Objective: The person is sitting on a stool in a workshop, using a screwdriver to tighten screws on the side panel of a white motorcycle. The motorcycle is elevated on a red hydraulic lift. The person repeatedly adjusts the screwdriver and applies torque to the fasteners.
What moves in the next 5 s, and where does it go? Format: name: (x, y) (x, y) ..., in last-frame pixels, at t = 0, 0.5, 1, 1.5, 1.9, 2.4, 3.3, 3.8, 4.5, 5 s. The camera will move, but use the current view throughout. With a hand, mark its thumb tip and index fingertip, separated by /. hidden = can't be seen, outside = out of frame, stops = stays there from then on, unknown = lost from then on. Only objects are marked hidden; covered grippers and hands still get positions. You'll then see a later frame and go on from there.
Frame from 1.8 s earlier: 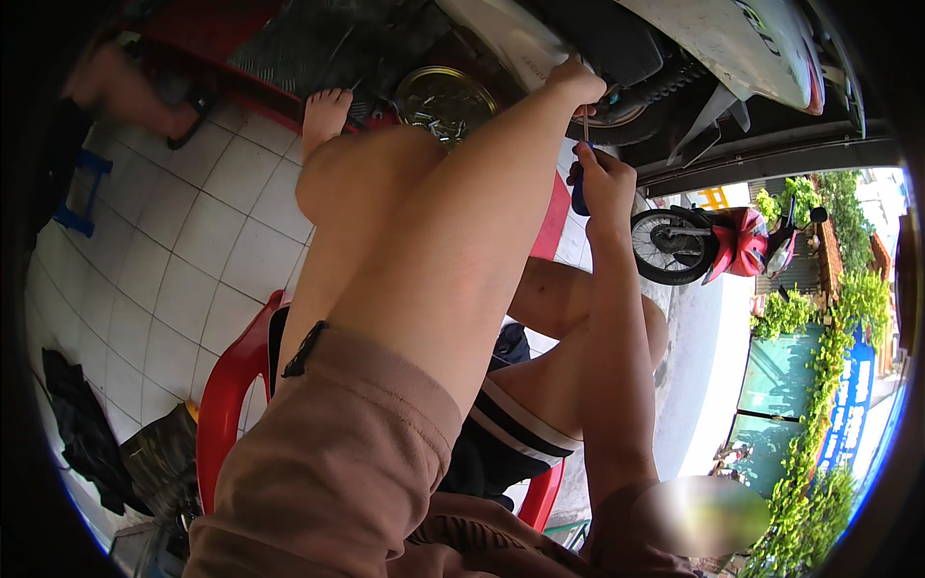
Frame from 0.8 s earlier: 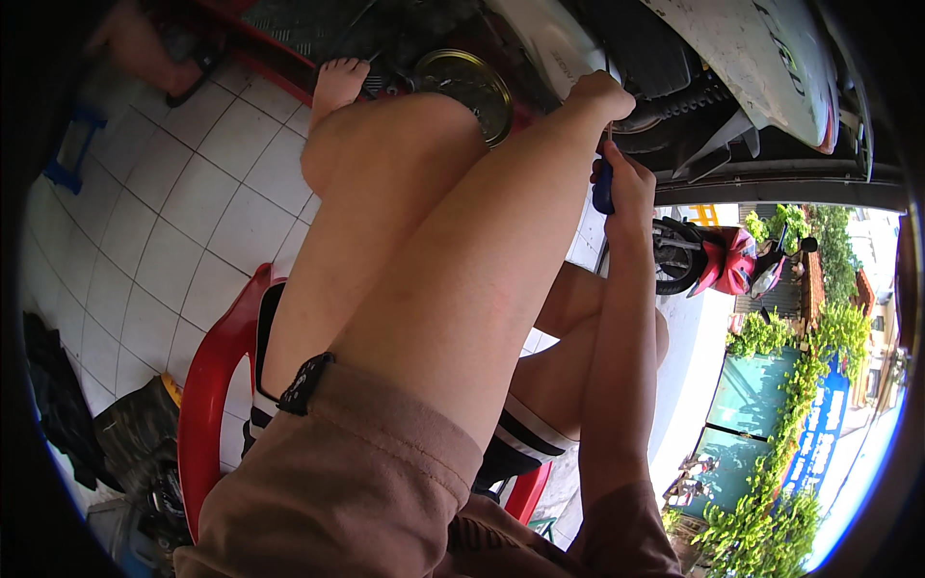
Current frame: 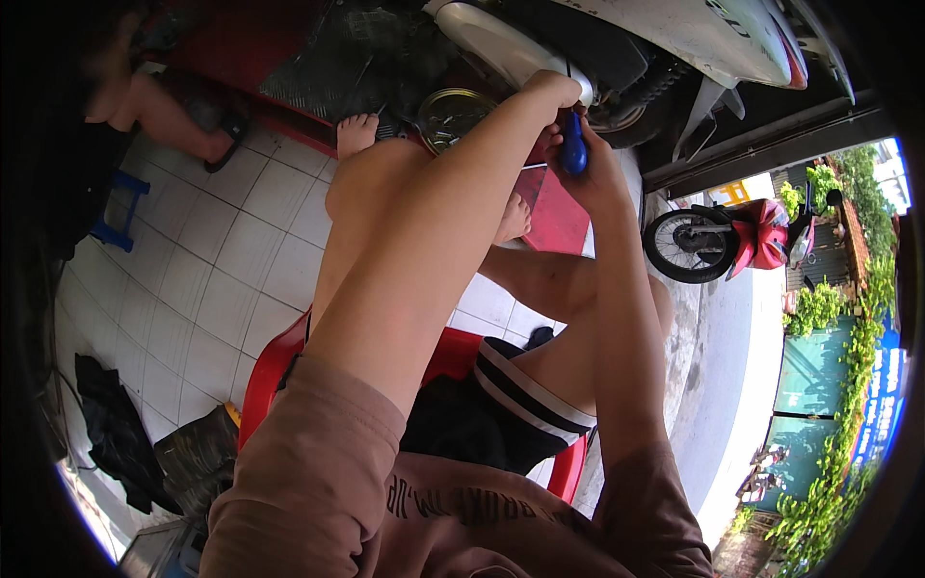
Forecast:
blue-handled screwdriver: (572, 133) (518, 110) (541, 100) (542, 115) (547, 113) (544, 115) (543, 113) (546, 119) (540, 118) (537, 119)
left hand: (575, 102)/(577, 116) (528, 69)/(515, 80) (523, 121)/(514, 155) (528, 151)/(518, 137) (535, 119)/(537, 154) (550, 150)/(517, 150) (552, 144)/(527, 165) (551, 140)/(533, 167) (546, 156)/(518, 145) (535, 162)/(508, 158)
right hand: (581, 115)/(566, 111) (517, 101)/(506, 107) (533, 107)/(518, 100) (530, 118)/(524, 122) (546, 121)/(529, 120) (540, 109)/(527, 113) (546, 106)/(528, 115) (544, 106)/(522, 113) (536, 108)/(522, 118) (533, 113)/(524, 127)

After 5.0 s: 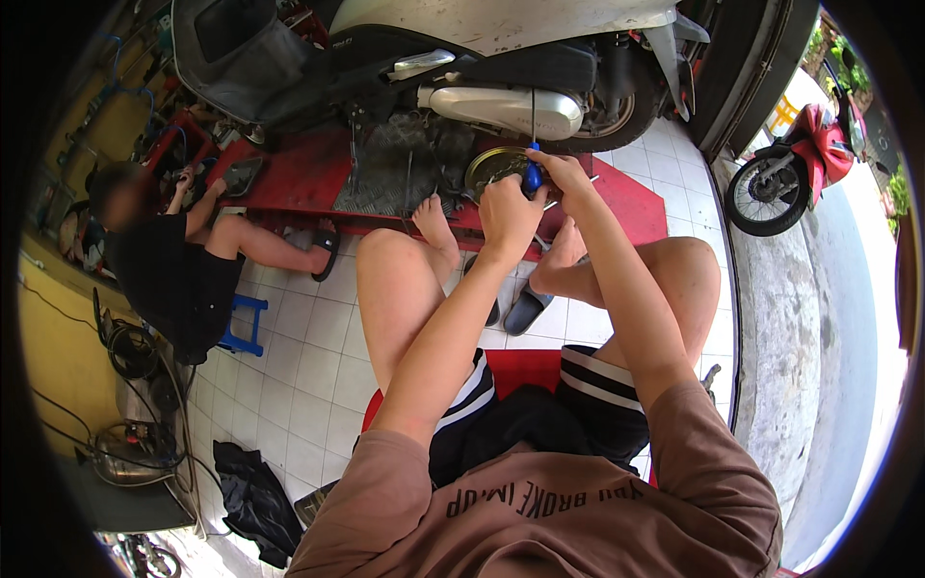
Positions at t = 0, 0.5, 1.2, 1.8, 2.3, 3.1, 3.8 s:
left hand: (544, 189)/(524, 194) (524, 166)/(545, 197) (539, 183)/(521, 179) (533, 177)/(519, 182) (541, 171)/(527, 182) (532, 179)/(516, 170) (527, 180)/(517, 171)

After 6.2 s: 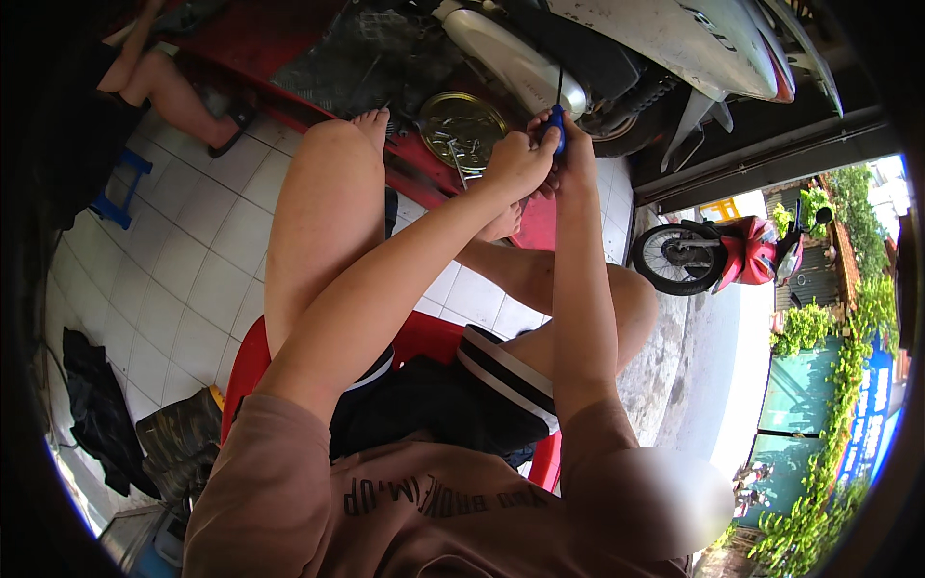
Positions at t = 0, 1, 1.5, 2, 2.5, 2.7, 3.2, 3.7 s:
blue-handled screwdriver: (556, 117) (544, 109) (542, 124) (541, 137) (540, 137) (544, 136) (545, 133) (547, 117)
left hand: (558, 133)/(548, 164) (542, 147)/(547, 145) (534, 151)/(517, 160) (536, 171)/(525, 179) (531, 178)/(527, 176) (533, 178)/(531, 177) (544, 167)/(531, 165) (552, 148)/(536, 150)
right hand: (562, 111)/(549, 112) (555, 105)/(540, 110) (536, 127)/(533, 133) (538, 139)/(537, 144) (551, 137)/(539, 152) (556, 138)/(544, 157) (558, 129)/(540, 138) (564, 116)/(543, 120)

